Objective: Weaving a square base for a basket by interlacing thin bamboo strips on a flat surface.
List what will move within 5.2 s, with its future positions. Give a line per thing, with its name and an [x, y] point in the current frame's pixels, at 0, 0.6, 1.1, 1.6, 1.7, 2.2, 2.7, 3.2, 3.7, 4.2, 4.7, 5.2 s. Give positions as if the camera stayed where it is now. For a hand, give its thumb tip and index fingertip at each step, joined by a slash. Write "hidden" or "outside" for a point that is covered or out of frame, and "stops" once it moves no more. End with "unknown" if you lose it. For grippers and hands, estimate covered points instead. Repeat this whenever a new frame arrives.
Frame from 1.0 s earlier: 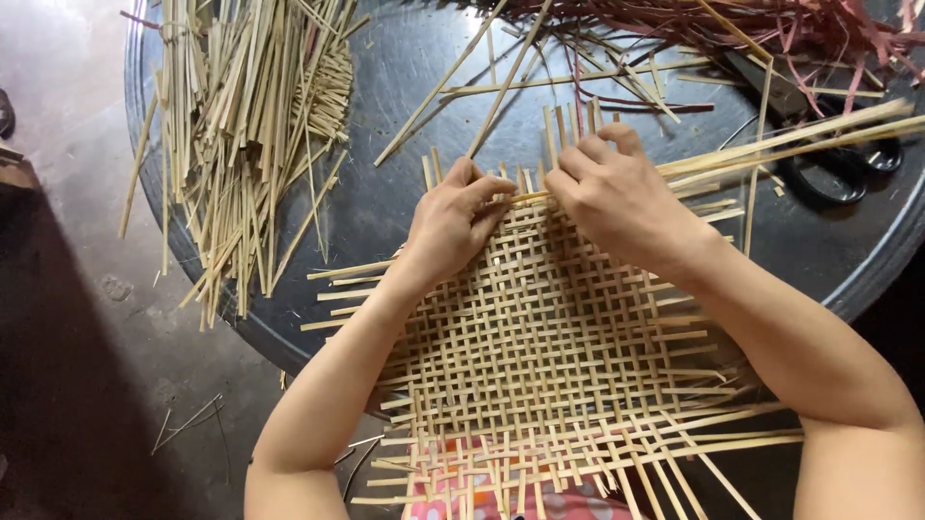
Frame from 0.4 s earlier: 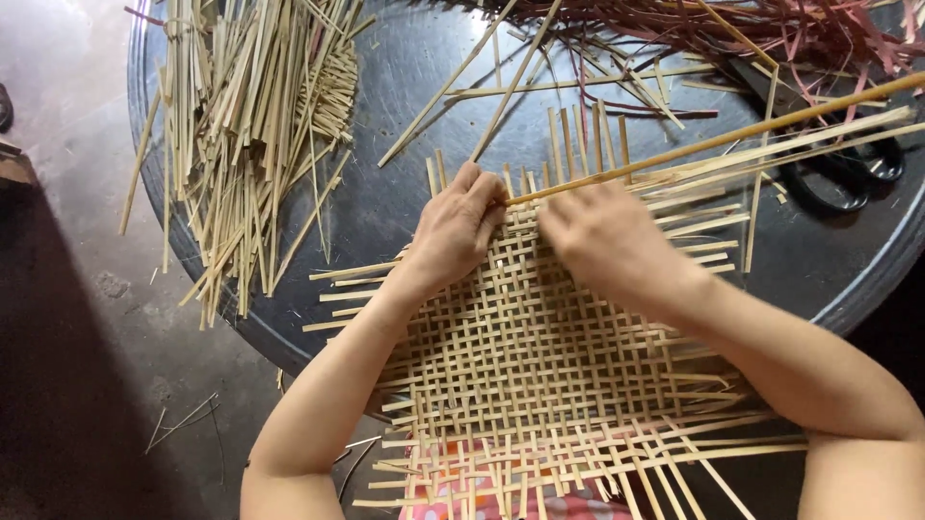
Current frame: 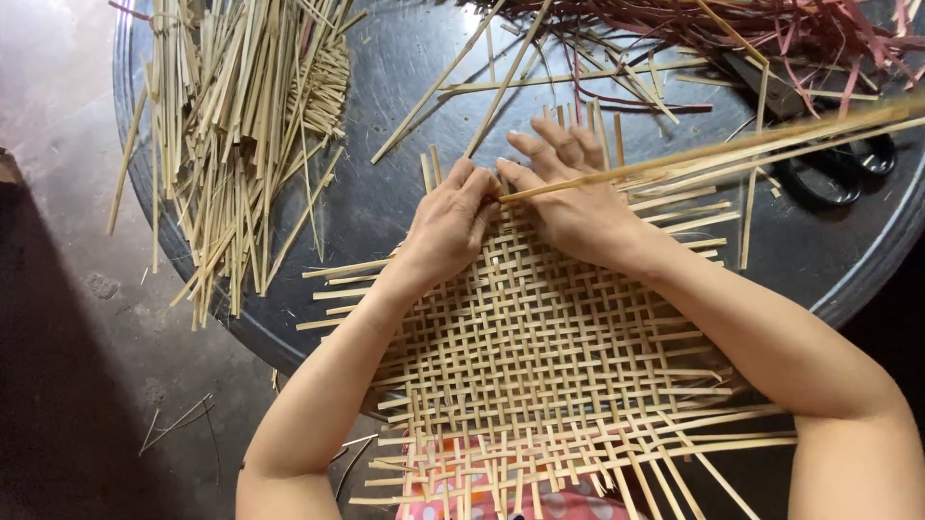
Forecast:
long thin bamboo strip: [715, 150] [713, 132] [650, 96] [693, 132] [714, 137] [704, 144] [704, 142] [701, 135] [698, 134] [714, 159] [741, 133] [711, 98]
left hand: [499, 204]/[496, 200] [499, 205]/[496, 201] [493, 203]/[492, 202] [503, 208]/[495, 209] [503, 207]/[496, 210] [508, 225]/[501, 205] [509, 224]/[499, 207] [501, 219]/[500, 208] [505, 187]/[507, 178] [515, 196]/[520, 189] [529, 203]/[532, 196] [518, 197]/[520, 191]
right hand: [521, 197]/[502, 165] [506, 192]/[504, 169] [516, 206]/[515, 200] [513, 211]/[508, 215] [519, 190]/[516, 187] [528, 210]/[528, 206] [534, 211]/[531, 203] [535, 211]/[532, 204] [525, 210]/[526, 198] [571, 187]/[569, 173] [583, 185]/[580, 172] [565, 200]/[556, 193]

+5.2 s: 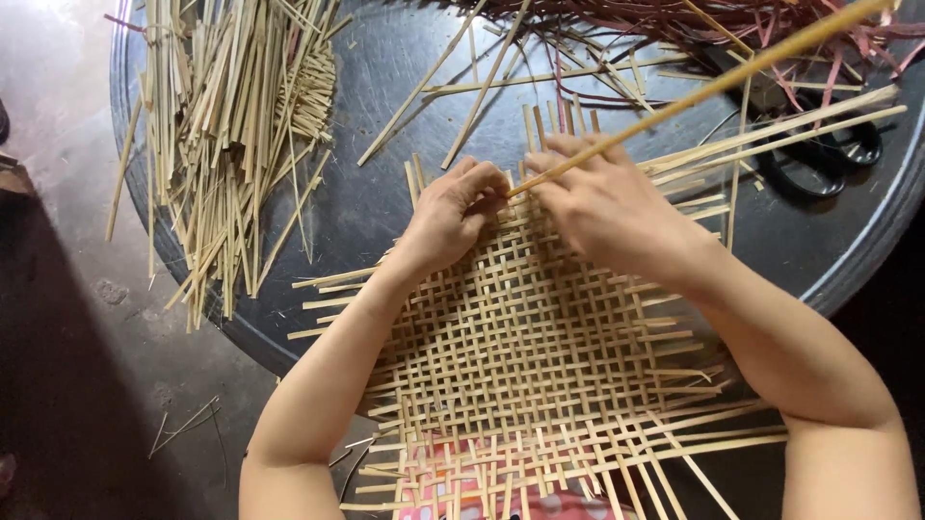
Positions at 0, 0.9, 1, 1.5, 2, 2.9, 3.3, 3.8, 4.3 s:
long thin bamboo strip: [694, 97] [719, 110] [718, 106] [662, 96] [707, 138] [713, 156] [713, 162] [716, 153] [709, 141]
left hand: [504, 203]/[506, 196] [502, 202]/[505, 197] [502, 200]/[504, 197] [507, 202]/[504, 196] [507, 208]/[508, 200] [492, 186]/[502, 168] [532, 221]/[539, 206] [531, 205]/[535, 195] [526, 209]/[527, 204]
right hand: [550, 205]/[541, 198] [518, 189]/[520, 180] [514, 196]/[517, 181] [523, 215]/[533, 219] [536, 196]/[541, 185] [547, 201]/[545, 207] [546, 202]/[542, 205] [564, 187]/[551, 180] [606, 155]/[636, 188]

